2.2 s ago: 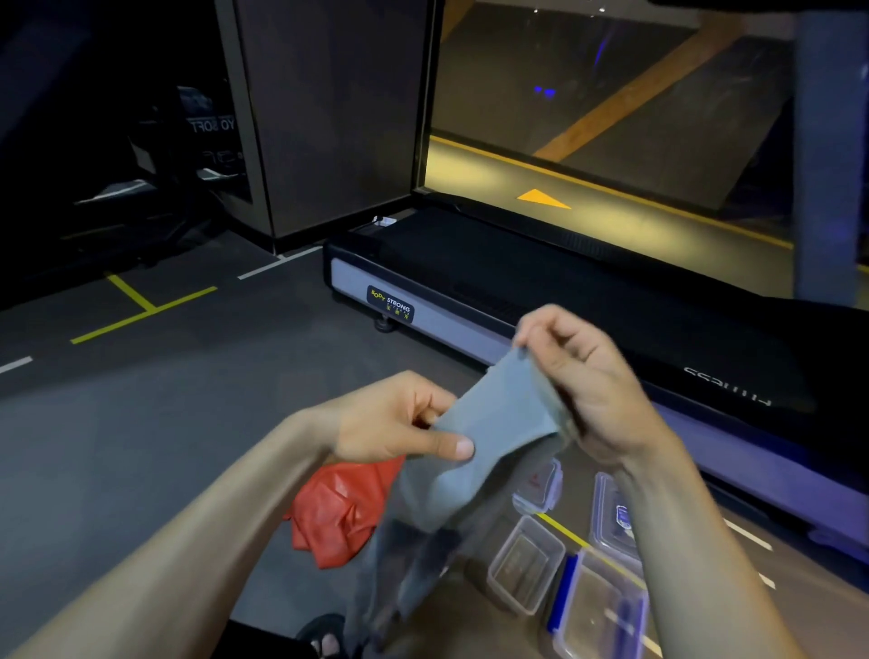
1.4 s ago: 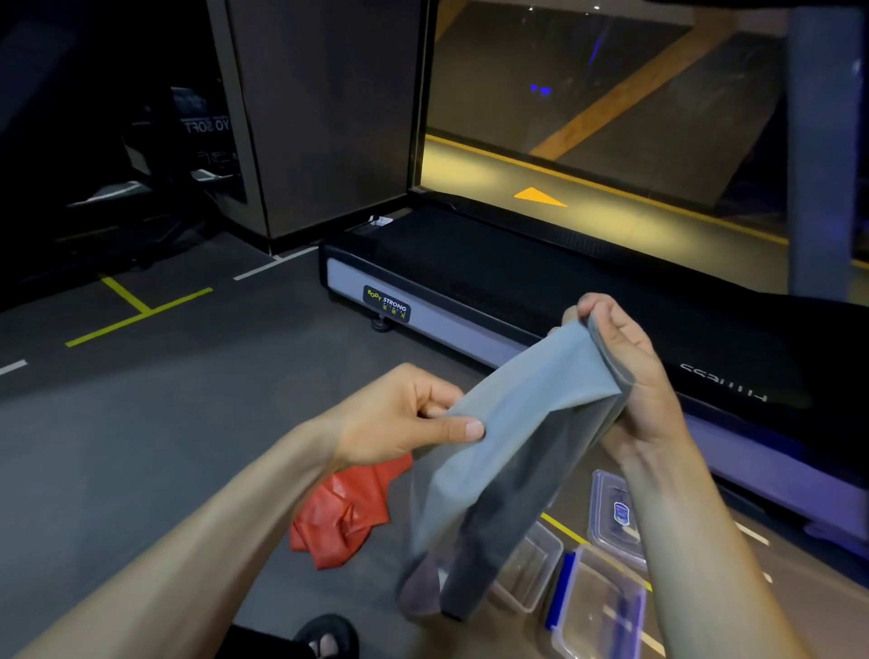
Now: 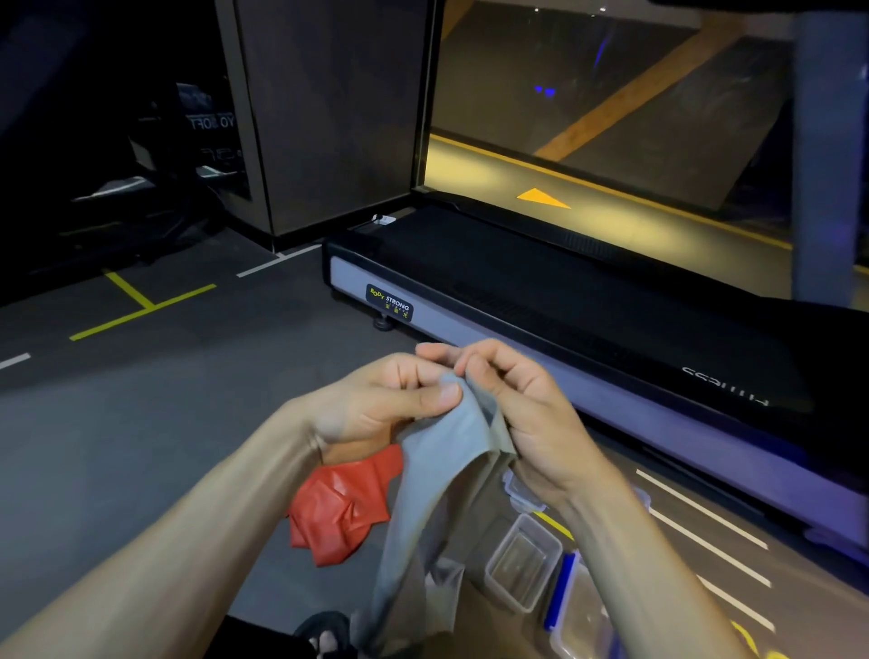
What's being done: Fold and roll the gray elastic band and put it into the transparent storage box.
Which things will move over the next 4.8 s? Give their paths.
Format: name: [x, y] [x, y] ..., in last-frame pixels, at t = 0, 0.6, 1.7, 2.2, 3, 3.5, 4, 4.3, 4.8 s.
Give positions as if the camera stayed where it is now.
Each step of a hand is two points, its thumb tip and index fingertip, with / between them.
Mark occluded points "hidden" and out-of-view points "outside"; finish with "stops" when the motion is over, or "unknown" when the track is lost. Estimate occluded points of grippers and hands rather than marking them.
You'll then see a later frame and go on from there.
gray elastic band: [437, 462] [433, 486] [493, 446] [497, 453] [438, 454] [422, 449] [429, 481] [444, 482] [490, 455]
left hand: [466, 393]/[475, 418] [455, 431]/[460, 451] [479, 425]/[464, 439] [475, 435]/[459, 437] [444, 365]/[449, 387] [453, 372]/[474, 392] [467, 408]/[442, 428] [457, 440]/[432, 452] [468, 438]/[452, 445]
right hand: [462, 359]/[454, 377] [452, 397]/[448, 411] [567, 321]/[558, 337] [568, 321]/[559, 338] [501, 380]/[497, 397] [531, 329]/[520, 342] [455, 385]/[445, 395] [482, 370]/[482, 385] [560, 324]/[551, 340]

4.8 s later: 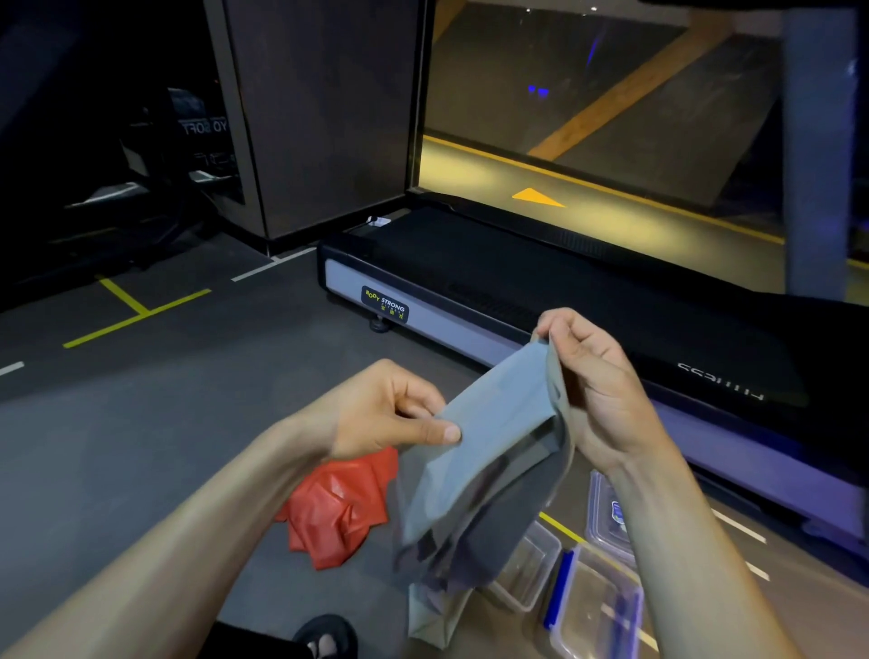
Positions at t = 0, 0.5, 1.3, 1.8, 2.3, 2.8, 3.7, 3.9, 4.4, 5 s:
gray elastic band: [482, 455] [482, 456] [415, 425] [425, 471] [433, 490] [475, 461] [409, 458] [417, 459] [426, 474] [480, 447]
left hand: [460, 439]/[445, 445] [470, 437]/[453, 435] [406, 370]/[418, 384] [439, 415]/[430, 435] [441, 430]/[429, 446] [454, 445]/[441, 454] [428, 388]/[453, 405] [435, 406]/[449, 418] [452, 427]/[422, 449] [450, 426]/[440, 441]
right hand: [549, 323]/[540, 338] [547, 325]/[536, 339] [459, 377]/[452, 388] [458, 352]/[451, 367] [455, 389]/[456, 404] [532, 338]/[525, 354] [495, 353]/[486, 367] [484, 343]/[477, 359] [436, 391]/[434, 399] [534, 334]/[526, 345]

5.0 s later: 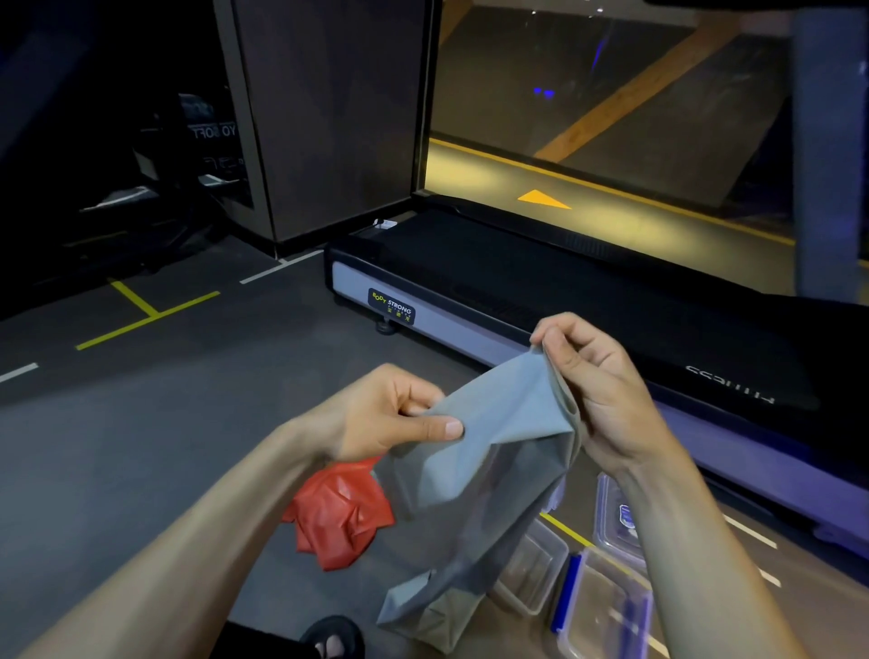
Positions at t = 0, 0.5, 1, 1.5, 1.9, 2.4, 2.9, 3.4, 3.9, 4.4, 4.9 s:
gray elastic band: [489, 448] [477, 430] [440, 451] [430, 473] [488, 451] [505, 445] [504, 445] [440, 440] [444, 472] [482, 464] [496, 455]
left hand: [459, 428]/[449, 443] [438, 395]/[441, 415] [445, 399]/[449, 423] [450, 416]/[450, 442] [445, 446]/[439, 468] [465, 420]/[460, 444] [471, 418]/[459, 443] [442, 374]/[453, 401] [464, 407]/[465, 435] [457, 440]/[451, 465] [470, 448]/[460, 452]
right hand: [543, 336]/[535, 348] [514, 359]/[517, 376] [479, 353]/[471, 370] [450, 388]/[443, 399] [540, 339]/[534, 353] [565, 332]/[558, 344] [570, 335]/[564, 348] [499, 370]/[498, 385] [461, 378]/[452, 393] [519, 364]/[516, 379] [545, 357]/[538, 369]

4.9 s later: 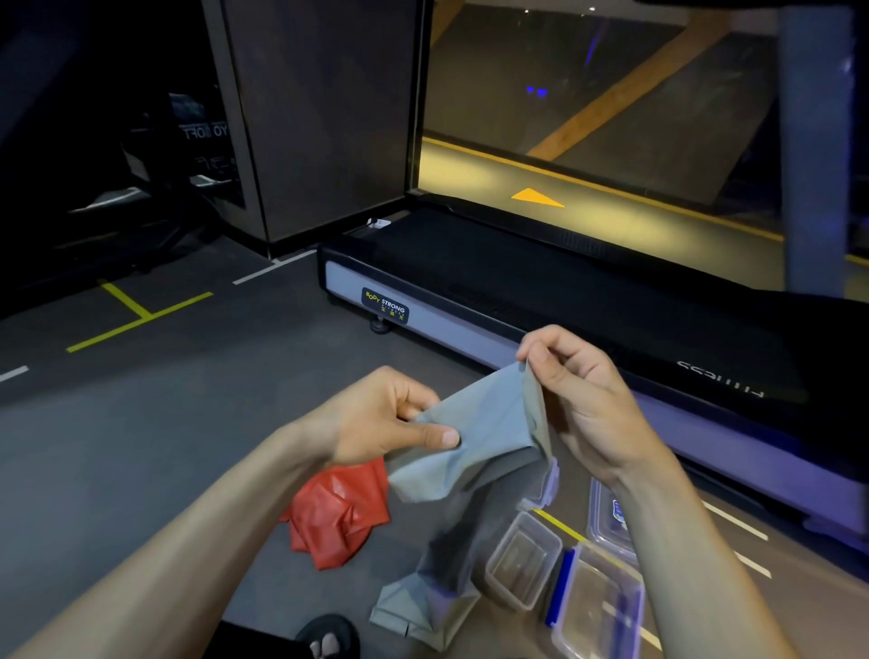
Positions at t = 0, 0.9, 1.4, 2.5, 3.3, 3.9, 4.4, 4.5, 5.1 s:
gray elastic band: [482, 448] [420, 482] [449, 477] [453, 454] [440, 475] stops
left hand: [457, 442]/[447, 447] [442, 431]/[440, 443] [441, 434]/[423, 444] [433, 386]/[427, 396] [438, 400]/[434, 406] [436, 389]/[432, 401] [439, 390]/[441, 405] [439, 388]/[443, 404] [443, 383]/[448, 398]
right hand: [528, 351]/[522, 363] [467, 378]/[461, 396] [452, 412]/[457, 425] [472, 389]/[468, 399] [446, 414]/[448, 424] [453, 408]/[452, 417] [461, 388]/[452, 395] [452, 382]/[442, 389] [452, 383]/[446, 374]

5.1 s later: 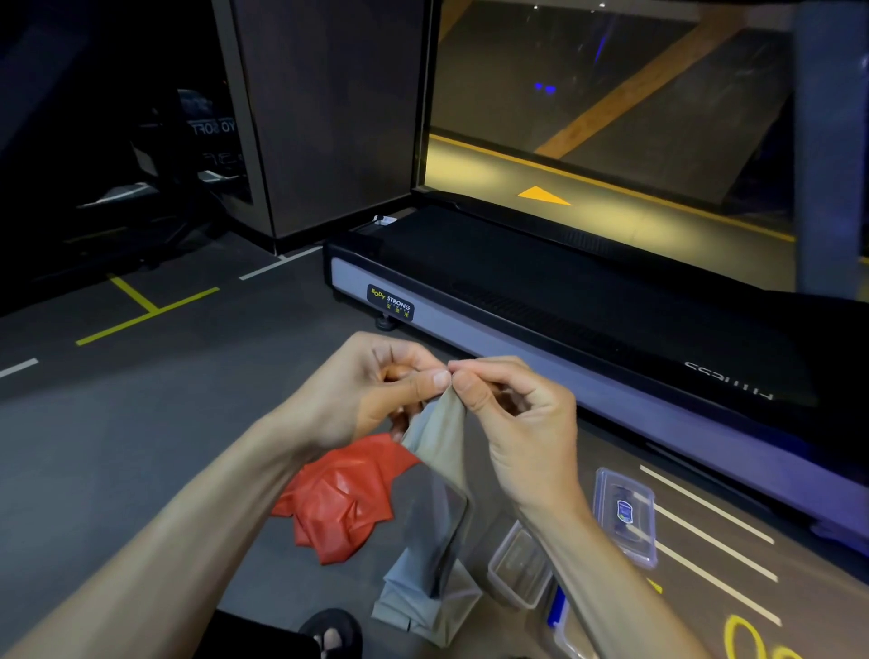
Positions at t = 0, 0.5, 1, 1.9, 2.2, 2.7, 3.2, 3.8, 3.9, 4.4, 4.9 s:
gray elastic band: [443, 469] [447, 473] [459, 467] [466, 375] [481, 259] outside outside outside outside outside outside
left hand: [450, 380]/[455, 396] [452, 384]/[455, 398] [453, 381]/[462, 382] [456, 316]/[454, 320] [480, 164]/[471, 175] outside unknown
right hand: [459, 380]/[453, 371] [460, 380]/[454, 367] [468, 358]/[470, 365] [501, 293]/[496, 306] [535, 167]/[534, 172] outside unknown

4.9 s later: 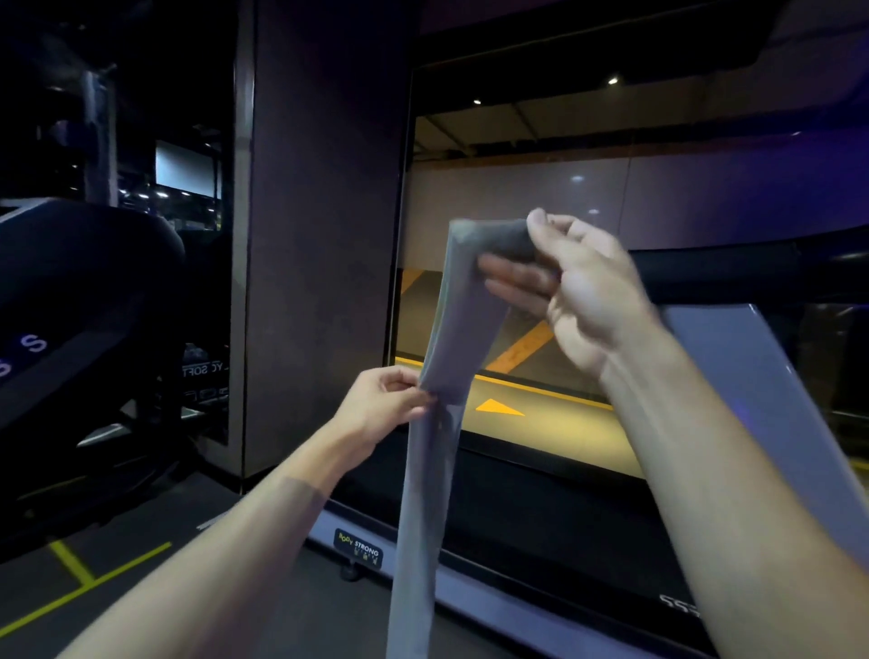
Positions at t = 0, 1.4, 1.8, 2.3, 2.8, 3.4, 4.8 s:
gray elastic band: [437, 421] [417, 512] [426, 522] [430, 529] [422, 541] [437, 501] [445, 489]
left hand: [431, 394]/[434, 395] [411, 405]/[415, 390] [421, 410]/[422, 397] [423, 394]/[430, 391] [426, 411]/[427, 387] [414, 426]/[400, 394] [428, 492]/[425, 515]
right hand: [531, 215]/[528, 224] [439, 434]/[438, 447] [467, 406]/[459, 418] [482, 393]/[474, 403] [470, 409]/[467, 421] [491, 320]/[486, 329] [503, 286]/[499, 298]

